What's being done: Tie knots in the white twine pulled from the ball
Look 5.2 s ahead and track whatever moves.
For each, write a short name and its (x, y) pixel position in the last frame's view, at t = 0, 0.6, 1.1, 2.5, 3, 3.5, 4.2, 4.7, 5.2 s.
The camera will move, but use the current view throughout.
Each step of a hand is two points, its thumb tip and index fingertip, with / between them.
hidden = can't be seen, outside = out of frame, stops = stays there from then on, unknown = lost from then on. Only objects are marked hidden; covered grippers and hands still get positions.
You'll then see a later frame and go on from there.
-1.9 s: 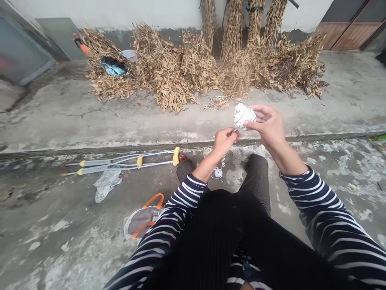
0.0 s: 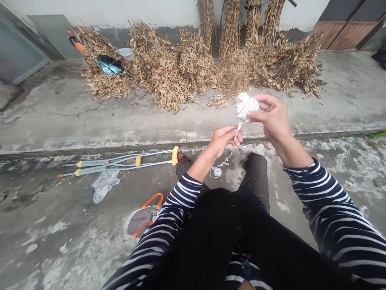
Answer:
ball of white twine: (246, 106) (247, 107) (249, 111) (247, 113) (253, 110) (256, 99) (252, 104) (238, 110) (250, 109)
left hand: (242, 128)/(242, 131) (238, 127)/(239, 136) (240, 131)/(237, 132) (237, 132)/(236, 140) (237, 136)/(237, 139) (237, 139)/(234, 141) (231, 141)/(232, 150) (239, 126)/(236, 128) (232, 138)/(230, 145)
right hand: (243, 115)/(249, 101) (245, 117)/(251, 101) (245, 121)/(252, 105) (245, 123)/(251, 103) (250, 121)/(256, 102) (251, 111)/(260, 91) (249, 114)/(258, 95) (236, 123)/(241, 100) (247, 112)/(252, 99)

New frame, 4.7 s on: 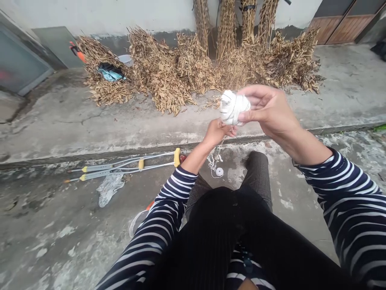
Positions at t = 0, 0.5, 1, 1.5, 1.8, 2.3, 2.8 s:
ball of white twine: (234, 108) (247, 107) (284, 70) (257, 67) (265, 96) (255, 101) (245, 113)
left hand: (238, 125)/(235, 127) (231, 137)/(229, 144) (278, 119)/(277, 126) (231, 96)/(235, 101) (246, 138)/(252, 143) (233, 132)/(234, 135) (232, 137)/(232, 142)
right hand: (232, 120)/(237, 99) (244, 110)/(249, 97) (276, 82)/(292, 63) (251, 80)/(264, 61) (261, 103)/(268, 89) (253, 107)/(259, 95) (243, 120)/(246, 108)

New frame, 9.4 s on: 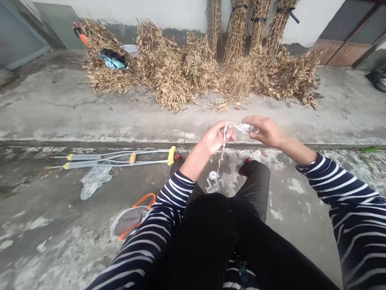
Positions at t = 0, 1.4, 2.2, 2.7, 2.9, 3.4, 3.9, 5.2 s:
ball of white twine: (247, 128) (236, 142) (235, 147) (229, 150) (231, 150) (236, 152) (247, 135) (251, 128)
left hand: (229, 120)/(229, 128) (229, 143)/(231, 137) (228, 139)/(227, 144) (224, 145)/(221, 149) (226, 156)/(226, 157) (235, 162)/(230, 166) (235, 145)/(234, 148) (246, 155)/(243, 154)
right hand: (250, 133)/(240, 123) (239, 142)/(233, 135) (237, 151)/(231, 137) (230, 158)/(227, 143) (232, 156)/(231, 142) (235, 155)/(233, 144) (245, 140)/(246, 129) (251, 131)/(251, 122)

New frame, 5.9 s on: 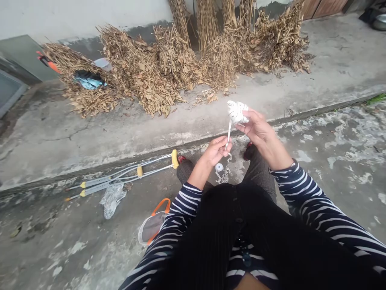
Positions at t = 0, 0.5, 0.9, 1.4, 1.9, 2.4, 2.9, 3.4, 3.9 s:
ball of white twine: (238, 112) (235, 120) (233, 120) (238, 112) (230, 112) (230, 110) (232, 106) (231, 105) (227, 107)
left hand: (232, 136)/(231, 141) (237, 137)/(238, 139) (235, 139)/(238, 143) (232, 137)/(229, 134) (236, 126)/(234, 128) (231, 134)/(229, 137) (228, 131)/(229, 137) (230, 130)/(227, 130) (231, 135)/(229, 138)
right hand: (239, 112)/(238, 109) (234, 127)/(237, 112) (232, 126)/(232, 116) (235, 122)/(239, 107) (229, 120)/(229, 107) (227, 119)/(229, 105) (229, 114)/(232, 100) (227, 113)/(230, 99) (224, 116)/(228, 102)

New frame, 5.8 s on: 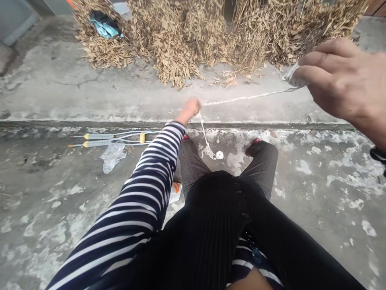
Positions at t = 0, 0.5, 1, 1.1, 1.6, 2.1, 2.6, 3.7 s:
ball of white twine: (297, 76) (313, 60) (331, 42) (335, 38) (312, 31) (337, 28) (309, 29) (322, 15)
left hand: (204, 103)/(205, 103) (231, 116)/(229, 121) (276, 31)/(285, 35) (282, 44)/(290, 53) (207, 42)/(207, 46) (263, 88)/(259, 94) (219, 38)/(223, 44) (264, 92)/(265, 97)

